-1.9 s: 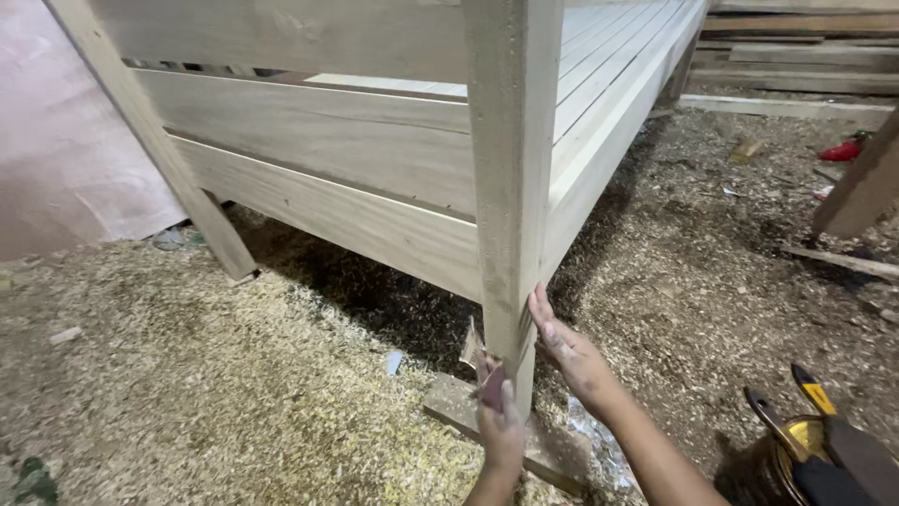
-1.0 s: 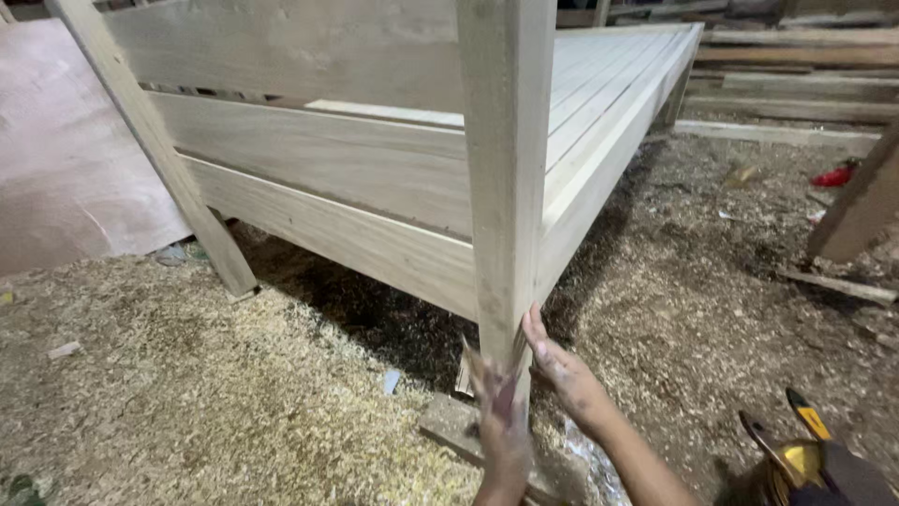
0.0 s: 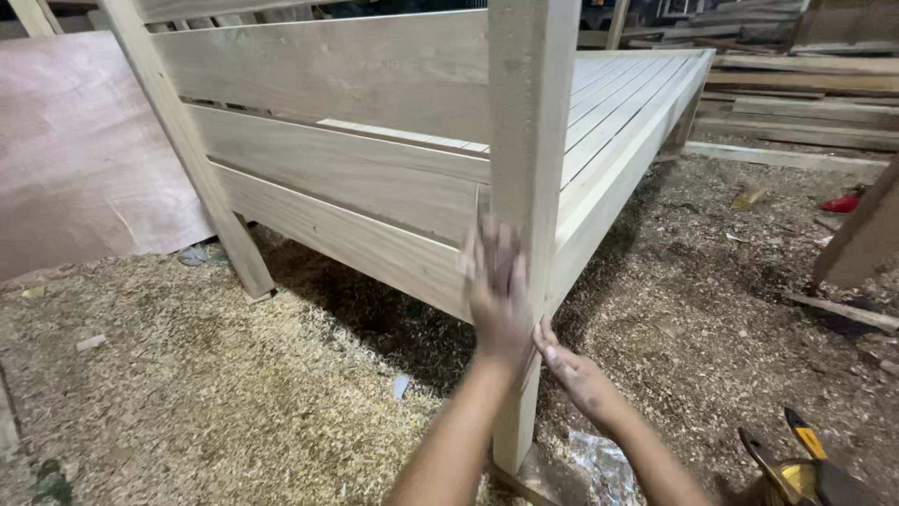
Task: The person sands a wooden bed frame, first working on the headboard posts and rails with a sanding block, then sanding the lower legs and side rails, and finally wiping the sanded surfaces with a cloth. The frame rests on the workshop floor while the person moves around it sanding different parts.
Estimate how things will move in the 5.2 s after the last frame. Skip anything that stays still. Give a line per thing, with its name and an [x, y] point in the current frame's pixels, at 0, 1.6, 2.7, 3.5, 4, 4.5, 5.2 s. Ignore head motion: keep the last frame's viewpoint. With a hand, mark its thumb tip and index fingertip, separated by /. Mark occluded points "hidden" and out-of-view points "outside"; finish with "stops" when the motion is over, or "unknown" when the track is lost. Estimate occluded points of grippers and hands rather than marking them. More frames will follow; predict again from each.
folded reddish sandpaper sheet: [486, 246] [526, 246] [509, 253] [488, 288] [486, 301] [489, 348] [482, 290]
left hand: [519, 273]/[511, 232] [540, 238]/[547, 206] [549, 304]/[553, 278] [522, 341]/[501, 310] [515, 330]/[502, 296] [511, 354]/[498, 321] [505, 327]/[507, 310]
right hand: [545, 345]/[531, 330] [599, 291]/[565, 280] [569, 338]/[539, 331] [560, 344]/[542, 324] [548, 346]/[540, 321] [515, 382]/[540, 340] [564, 355]/[536, 331]

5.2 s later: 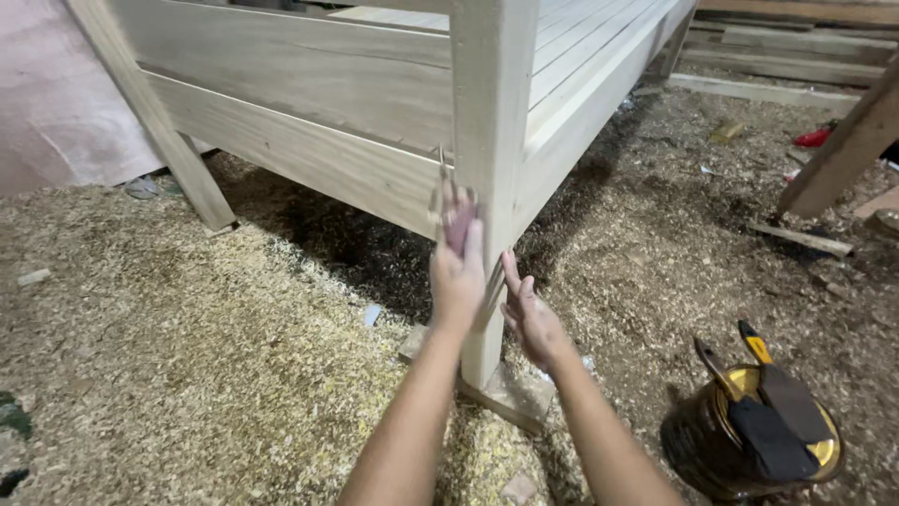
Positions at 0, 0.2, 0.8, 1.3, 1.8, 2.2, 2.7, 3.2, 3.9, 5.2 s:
folded reddish sandpaper sheet: [451, 208] [444, 246] [437, 248] [452, 280] [456, 293] [457, 291] [455, 269] [443, 253] [455, 341] [493, 388]
left hand: [474, 246]/[477, 229] [460, 257]/[465, 266] [455, 246]/[454, 269] [477, 259]/[476, 255] [482, 291]/[471, 259] [482, 293]/[466, 262] [469, 280]/[456, 257] [477, 269]/[464, 255] [474, 335]/[483, 326] [465, 350]/[465, 336]
right hand: [533, 271]/[506, 252] [530, 273]/[503, 254] [537, 256]/[504, 243] [543, 246]/[512, 229] [527, 268]/[508, 241] [528, 277]/[511, 251] [531, 274]/[511, 251] [535, 282]/[506, 268] [533, 327]/[512, 317] [554, 343]/[533, 350]

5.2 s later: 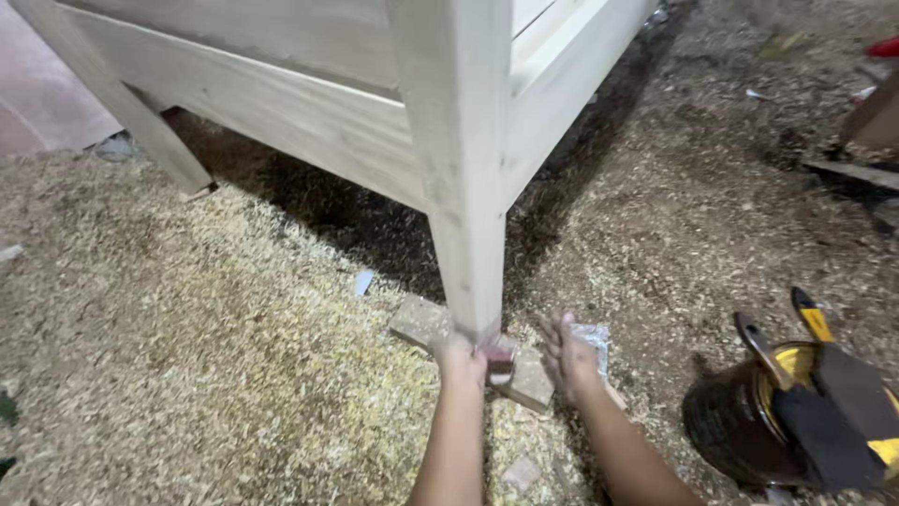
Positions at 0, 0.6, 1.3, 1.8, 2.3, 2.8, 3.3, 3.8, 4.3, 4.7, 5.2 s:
folded reddish sandpaper sheet: [496, 358] [385, 251] [499, 280] [467, 230] [462, 291] [496, 337] [510, 329] [505, 332] [506, 331] [502, 322] [506, 213]
left hand: [465, 319]/[465, 302] [424, 296]/[426, 281] [493, 311]/[522, 294] [483, 298]/[512, 271] [463, 335]/[484, 315] [463, 364]/[478, 347] [475, 365]/[473, 347] [475, 369]/[482, 353] [492, 342]/[506, 317] [470, 317]/[489, 296] [484, 279]/[494, 249]
right hand: [564, 310]/[540, 315] [533, 356]/[503, 353] [545, 302]/[532, 295] [550, 315]/[540, 302] [554, 328]/[546, 319] [559, 336]/[550, 329] [581, 336]/[571, 324] [575, 329]/[564, 316] [564, 323]/[552, 312] [542, 310]/[537, 299] [567, 289]/[562, 274]

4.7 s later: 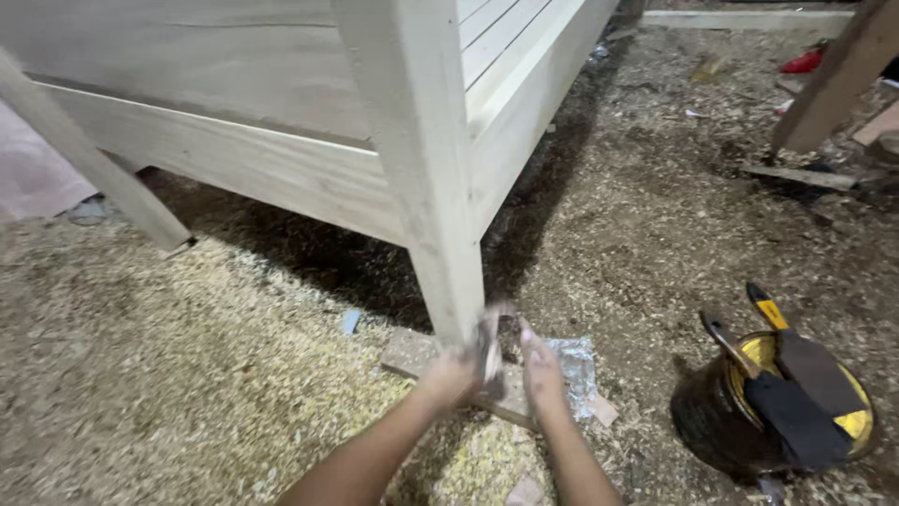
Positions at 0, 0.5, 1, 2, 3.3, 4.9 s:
folded reddish sandpaper sheet: [490, 344] [482, 239] [431, 92] [463, 232] [448, 146] [487, 276]
left hand: [458, 343]/[475, 320] [468, 304]/[475, 275] [472, 188]/[458, 154] [450, 236]/[472, 185] [430, 191]/[459, 155] [454, 263]/[484, 240]
right hand: [526, 328]/[521, 319] [547, 306]/[541, 292] [547, 268]/[531, 255] [580, 252]/[566, 245] [552, 266]/[536, 259] [564, 245]/[546, 231]

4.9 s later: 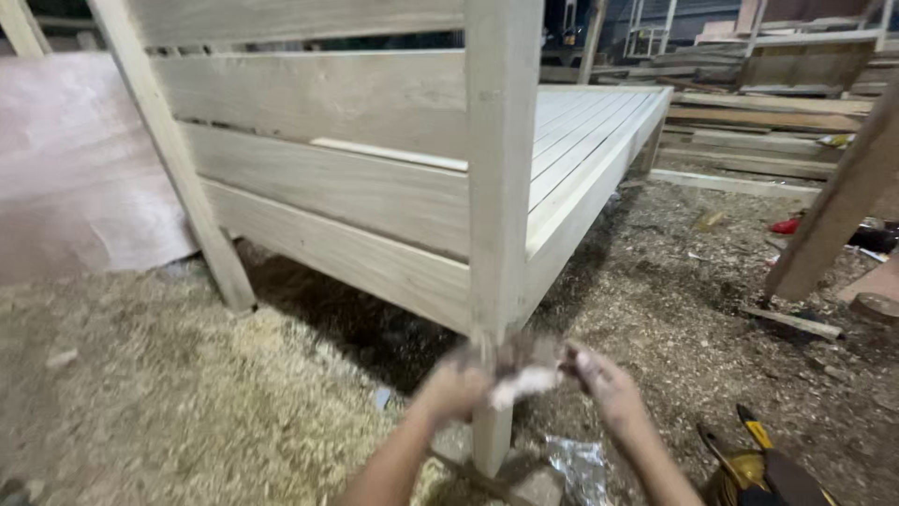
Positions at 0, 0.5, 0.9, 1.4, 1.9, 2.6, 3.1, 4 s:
folded reddish sandpaper sheet: [517, 368] [504, 345] [489, 275] [479, 372] [480, 234] [491, 274] [472, 193] [461, 127]
left hand: [490, 354]/[517, 338] [489, 332]/[503, 312] [501, 333]/[497, 310] [493, 387]/[498, 346] [500, 266]/[493, 228] [515, 285]/[523, 258] [513, 237]/[506, 195] [453, 157]/[471, 131]
right hand: [582, 350]/[567, 338] [608, 337]/[590, 325] [618, 356]/[600, 348] [555, 365]/[541, 356] [545, 349]/[532, 339] [545, 252]/[529, 248] [513, 192]/[500, 193] [583, 138]/[615, 125]

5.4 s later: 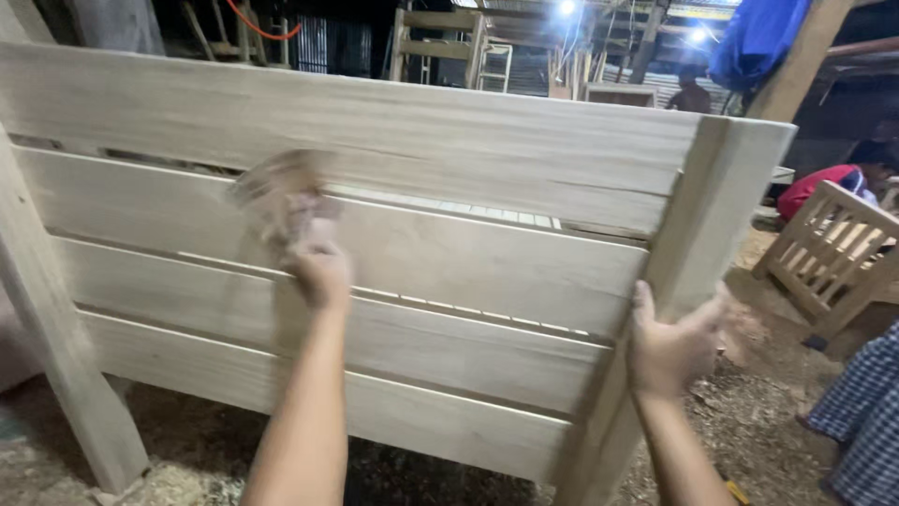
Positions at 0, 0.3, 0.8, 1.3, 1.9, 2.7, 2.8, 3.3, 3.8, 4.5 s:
folded reddish sandpaper sheet: [285, 197] [545, 214] [618, 139] [654, 206] [669, 171] [648, 238] [674, 169] [683, 136] [681, 152] [665, 182]
left hand: [360, 216]/[329, 177] [557, 255]/[555, 212] [649, 179]/[680, 146] [700, 248]/[703, 212] [685, 184]/[706, 148] [705, 243]/[712, 209] [724, 219]/[729, 178] [720, 195]/[735, 167] [713, 200]/[730, 186] [706, 217]/[722, 205]
right hand: [638, 287]/[720, 285] [630, 284]/[713, 280] [640, 291]/[723, 286] [709, 302]/[717, 273] [706, 303]/[722, 272] [706, 299]/[722, 267] [704, 297]/[723, 265] [700, 302]/[741, 214] [690, 298]/[742, 203] [699, 301]/[736, 213]

